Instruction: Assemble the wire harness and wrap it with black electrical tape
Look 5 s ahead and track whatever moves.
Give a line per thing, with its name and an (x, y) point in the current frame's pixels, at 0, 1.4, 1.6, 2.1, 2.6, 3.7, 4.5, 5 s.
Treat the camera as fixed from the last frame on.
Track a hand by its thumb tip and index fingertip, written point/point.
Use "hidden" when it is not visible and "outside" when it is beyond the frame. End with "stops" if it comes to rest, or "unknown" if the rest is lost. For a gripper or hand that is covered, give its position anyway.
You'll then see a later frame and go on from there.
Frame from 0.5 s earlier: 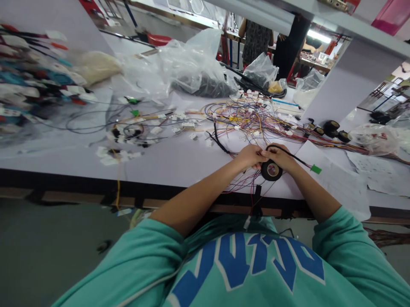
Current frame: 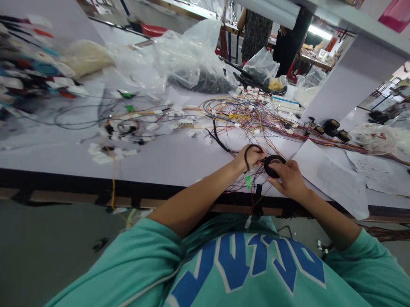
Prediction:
black electrical tape roll: (275, 166) (254, 168) (254, 171) (261, 169) (273, 161) (272, 154) (260, 138) (262, 162)
left hand: (265, 156)/(267, 158) (266, 159)/(263, 159) (264, 160)/(263, 160) (265, 160)/(261, 163) (264, 157)/(261, 163) (266, 156)/(261, 158) (273, 157)/(272, 160) (278, 150)/(282, 154)
right hand: (266, 177)/(267, 167) (280, 157)/(281, 159) (276, 163)/(270, 165) (265, 177)/(259, 174) (271, 165)/(271, 159) (269, 155)/(266, 154) (265, 148)/(260, 148) (264, 152)/(266, 153)

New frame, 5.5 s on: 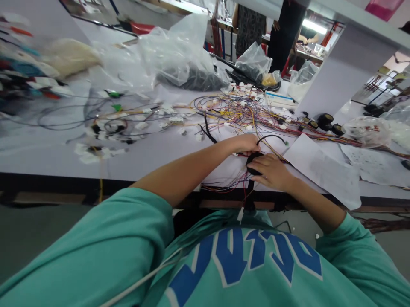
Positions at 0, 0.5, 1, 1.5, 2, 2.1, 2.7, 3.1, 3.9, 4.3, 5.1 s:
black electrical tape roll: (255, 164) (264, 156) (270, 148) (266, 151) (268, 140) (265, 137) (284, 133) (278, 131) (277, 134) (277, 134) (270, 141)
left hand: (259, 151)/(257, 156) (256, 153)/(256, 157) (259, 158)/(255, 160) (260, 157)/(258, 159) (258, 154)/(257, 156) (259, 153)/(258, 154) (261, 152)/(262, 151) (266, 153)/(255, 155) (190, 142)/(195, 142) (181, 139)/(173, 126) (180, 148)/(181, 148)
right hand: (251, 176)/(248, 168) (263, 158)/(263, 153) (262, 156)/(260, 153) (262, 154)/(262, 153) (261, 147)/(260, 150) (259, 145)/(258, 148) (279, 135)/(280, 136) (275, 134)/(276, 126) (271, 135)/(275, 130) (270, 135)/(275, 131) (265, 140)/(264, 141)

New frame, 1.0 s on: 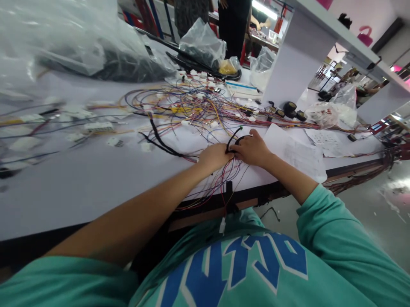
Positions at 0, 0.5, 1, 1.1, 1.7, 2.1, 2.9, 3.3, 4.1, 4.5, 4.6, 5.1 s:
black electrical tape roll: (242, 142) (238, 147) (239, 134) (235, 131) (254, 124) (247, 123) (247, 126) (247, 127) (240, 135) (242, 133) (244, 133) hidden
multicolored wire harness: (215, 135) (213, 134) (213, 129) (213, 128) (217, 133) (210, 129) (206, 125) stops
left hand: (232, 155)/(229, 158) (233, 153)/(232, 156) (231, 150)/(230, 153) (231, 150)/(230, 151) (234, 149)/(235, 147) (239, 149)/(228, 152) (131, 153)/(141, 152) (116, 151)/(94, 135) (116, 164)/(120, 163) (124, 170)/(134, 166) (125, 171)/(135, 166) (84, 162)/(102, 156)
right hand: (235, 152)/(233, 150) (235, 150)/(235, 149) (232, 143)/(231, 146) (230, 142)/(229, 145) (249, 127)/(250, 128) (245, 126)/(244, 118) (241, 128)/(245, 123) (240, 128)/(244, 123) (235, 135)/(235, 135) (236, 133)/(239, 136) stops

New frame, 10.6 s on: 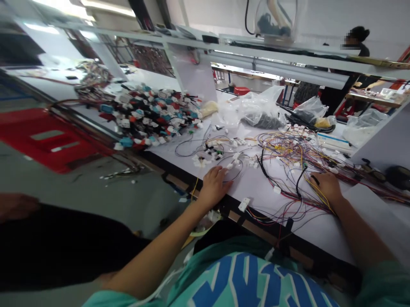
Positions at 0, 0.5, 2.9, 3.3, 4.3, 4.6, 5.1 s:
black electrical tape roll: (316, 181) (316, 180) hidden (318, 180) (317, 179) (324, 176) (328, 174)
left hand: (229, 180)/(226, 171) (229, 179)/(227, 169) (232, 181)/(232, 172) (230, 182)/(231, 172) (230, 181)/(229, 172) (227, 178)/(228, 174) (245, 201)/(242, 199)

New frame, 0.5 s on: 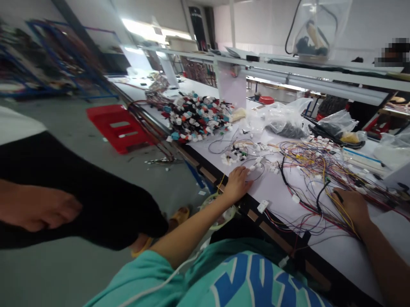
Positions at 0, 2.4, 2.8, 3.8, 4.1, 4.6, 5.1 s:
black electrical tape roll: (339, 197) hidden (340, 198) (340, 196) (348, 195) (353, 193) (344, 194)
left hand: (250, 180)/(249, 171) (252, 183)/(254, 174) (251, 183)/(252, 174) (251, 183)/(251, 174) (249, 179)/(250, 175) (264, 203)/(261, 202) (273, 172)/(275, 172)

